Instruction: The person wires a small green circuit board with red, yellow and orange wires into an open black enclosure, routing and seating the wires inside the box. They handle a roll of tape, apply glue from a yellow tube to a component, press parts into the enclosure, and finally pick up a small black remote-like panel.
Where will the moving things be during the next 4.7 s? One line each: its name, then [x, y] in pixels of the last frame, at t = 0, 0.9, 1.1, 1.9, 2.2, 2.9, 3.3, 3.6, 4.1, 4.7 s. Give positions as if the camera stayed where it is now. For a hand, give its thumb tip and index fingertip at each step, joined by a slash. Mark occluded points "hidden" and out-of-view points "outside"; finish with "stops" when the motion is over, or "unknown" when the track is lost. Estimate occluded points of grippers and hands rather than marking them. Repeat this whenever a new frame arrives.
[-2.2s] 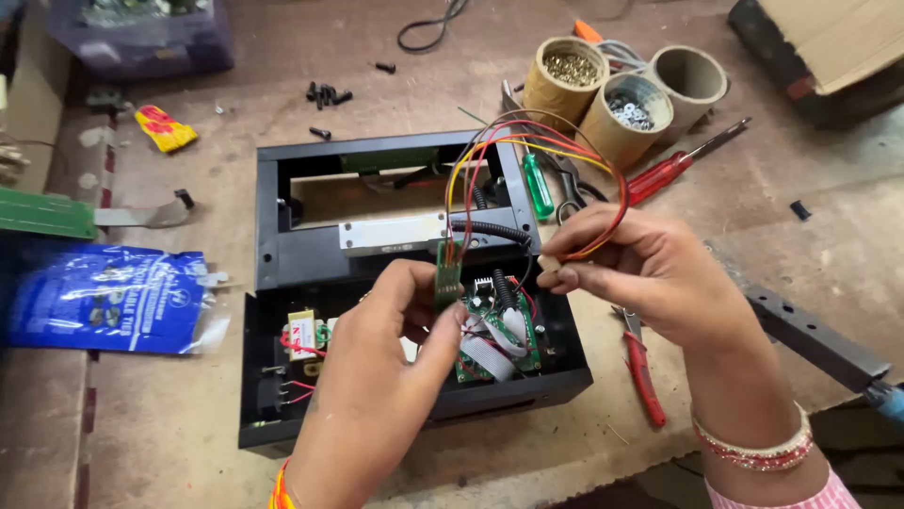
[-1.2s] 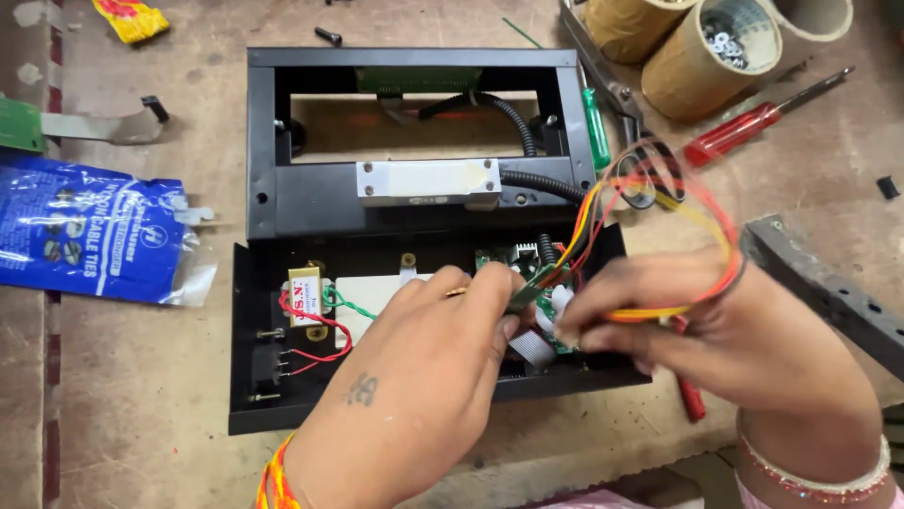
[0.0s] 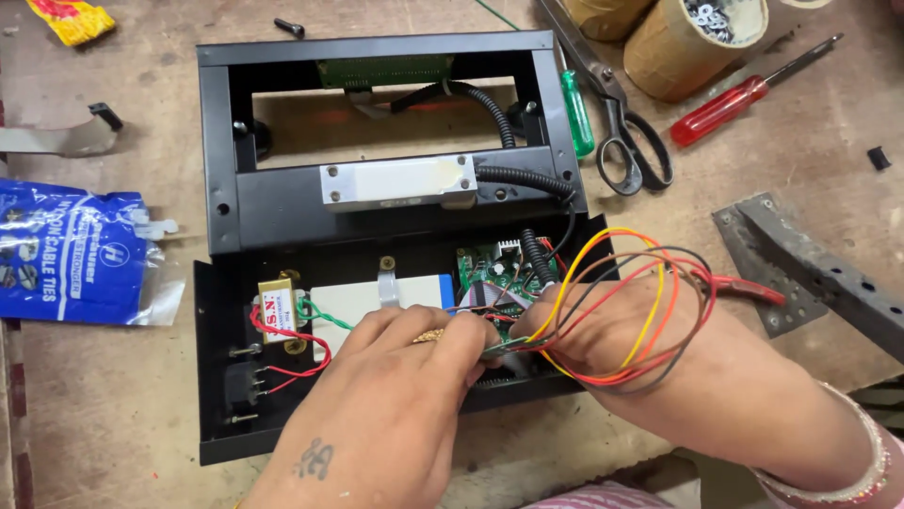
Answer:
small green circuit board with coloured wires: [506, 348] [508, 375] [513, 375] [513, 365] [509, 364] [490, 386] outside outside outside outside
left hand: [451, 390]/[471, 351] [455, 392]/[478, 355] [457, 391]/[479, 357] [453, 398]/[479, 364] [464, 396]/[465, 375] [446, 446]/[451, 410] outside outside outside outside
right hand: [582, 341]/[551, 329] [577, 357]/[568, 338] [585, 356]/[569, 344] [569, 344]/[572, 345] [560, 370]/[560, 358] [606, 440]/[580, 385] outside outside outside/[587, 481] outside/[538, 508]

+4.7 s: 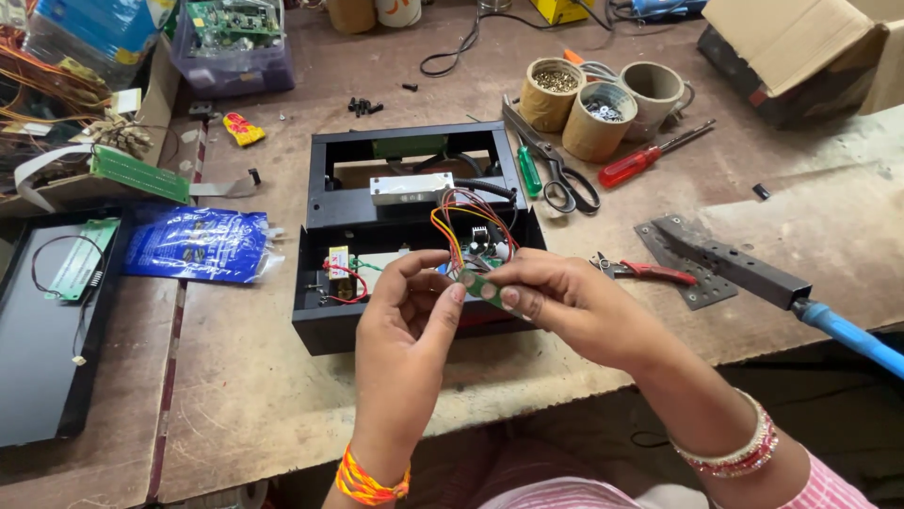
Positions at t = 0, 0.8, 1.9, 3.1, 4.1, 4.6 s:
small green circuit board with coloured wires: [489, 291] [451, 218] [447, 219] [435, 231] [436, 229] [430, 214]
left hand: [458, 288]/[446, 256] [429, 247]/[437, 231] [418, 242]/[430, 241] [414, 236]/[421, 238] [416, 233]/[422, 236] [408, 221]/[407, 215]
right hand: [504, 302]/[482, 287] [530, 311]/[543, 260] [546, 291]/[552, 254] [545, 297]/[548, 264] stops

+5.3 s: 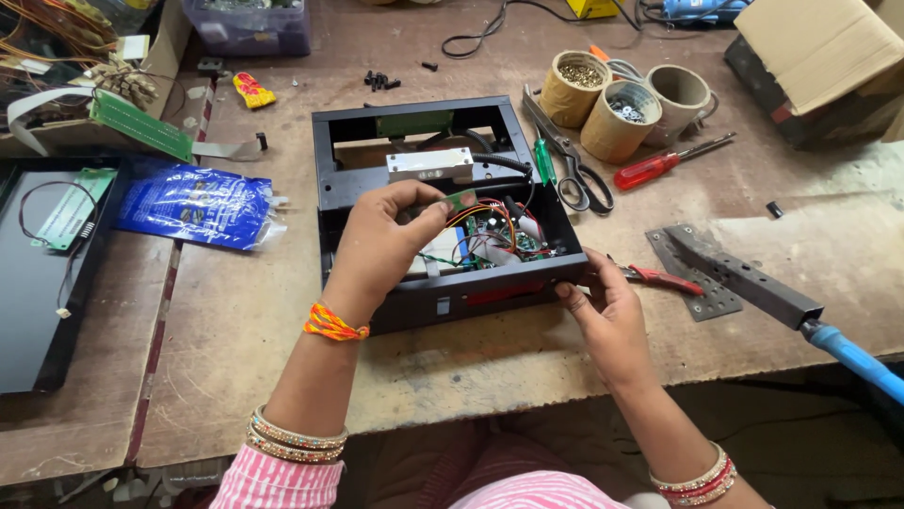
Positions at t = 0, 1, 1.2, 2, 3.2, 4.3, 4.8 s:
small green circuit board with coloured wires: [445, 205] [438, 206] [450, 190] [435, 190] [432, 195] [423, 226] [413, 337]
left hand: [445, 209]/[448, 211] [437, 213]/[435, 218] [440, 201]/[442, 204] [434, 196]/[444, 198] [433, 197]/[436, 207] [401, 224]/[403, 203] [366, 361]/[382, 359]
right hand: [560, 286]/[570, 248] [560, 286]/[565, 259] [559, 287]/[565, 253] [558, 285]/[567, 250] [558, 286]/[563, 261] [455, 293]/[473, 191] [509, 260]/[480, 247]

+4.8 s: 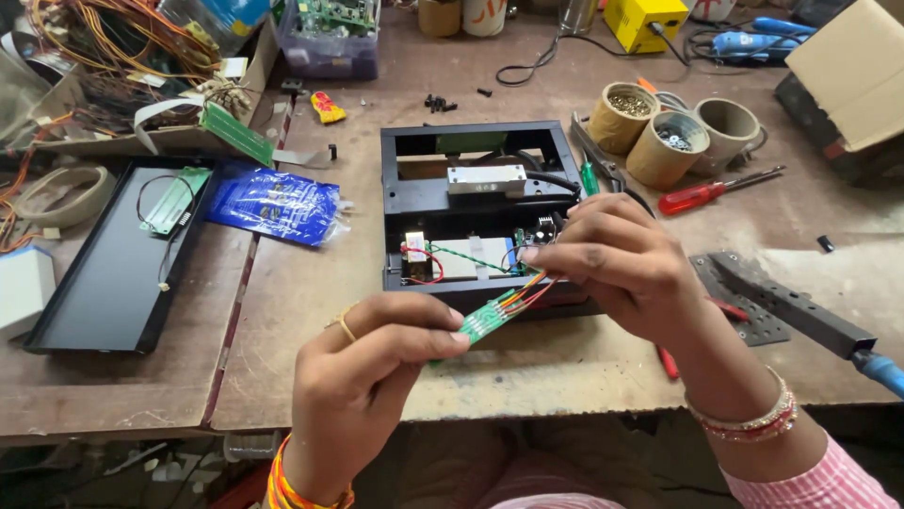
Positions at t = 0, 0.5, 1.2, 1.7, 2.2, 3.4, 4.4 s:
small green circuit board with coloured wires: [473, 327] [379, 256] [463, 298] [473, 263] [526, 336] [472, 386] [453, 360]
left hand: [433, 343]/[451, 339] [363, 269]/[352, 255] [427, 321]/[423, 325] [454, 284]/[450, 271] [492, 387]/[488, 369] [471, 397]/[475, 396] [120, 176]/[130, 170]
right hand: [560, 267]/[535, 253] [559, 276]/[545, 261] [575, 270]/[565, 263] [582, 220]/[582, 222] [629, 328]/[636, 264] [548, 388]/[535, 365] [494, 398]/[481, 359]

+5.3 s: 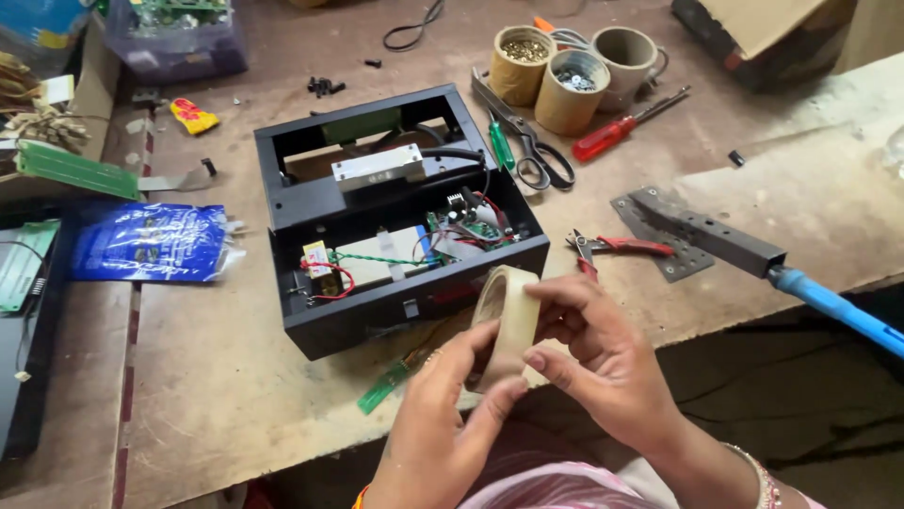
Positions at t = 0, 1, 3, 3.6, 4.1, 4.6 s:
small green circuit board with coloured wires: [384, 386] [384, 386] [384, 386] [389, 423] [393, 455] [516, 383]
roll of clear tape: [503, 328] [546, 388] [153, 405] [151, 383] stops
left hand: [518, 386]/[497, 326] [574, 471]/[542, 385] [198, 399]/[166, 397] [417, 382]/[394, 365] [353, 413]/[330, 363] [482, 389]/[490, 358]
right hand: [535, 358]/[531, 292] [533, 381]/[545, 312] unknown

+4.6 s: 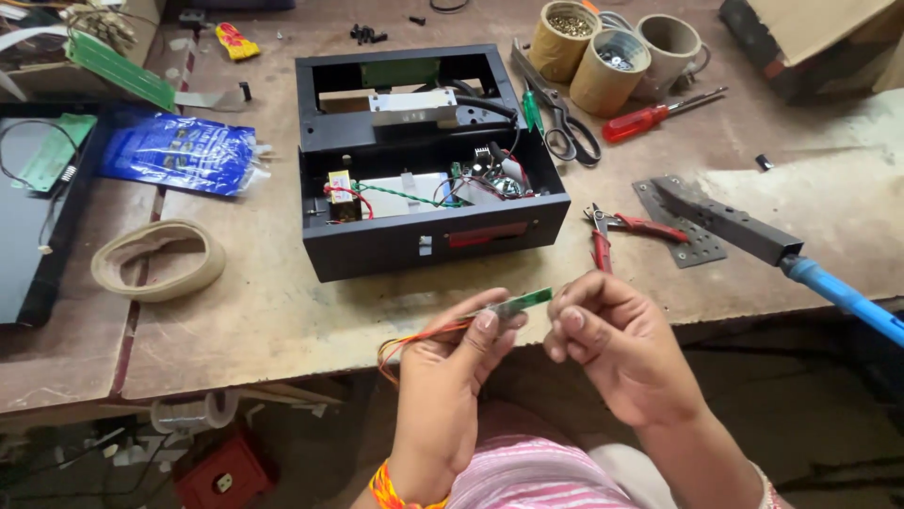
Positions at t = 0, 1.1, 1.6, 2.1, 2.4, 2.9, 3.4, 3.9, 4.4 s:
small green circuit board with coloured wires: [520, 303] [517, 286] [520, 287] [525, 286] [529, 284] [528, 288] [532, 287] [530, 278] [533, 276]
left hand: [484, 316]/[495, 293] [476, 294]/[506, 279] [472, 296]/[513, 281] [483, 301]/[518, 281] [491, 305]/[524, 282] stops
right hand: [576, 316]/[569, 312] [573, 318]/[571, 307] [563, 292]/[563, 283] [568, 287]/[569, 279] [554, 292]/[562, 274] [559, 292]/[571, 278] [555, 291]/[573, 271] [563, 288]/[585, 271] [551, 286]/[565, 275]

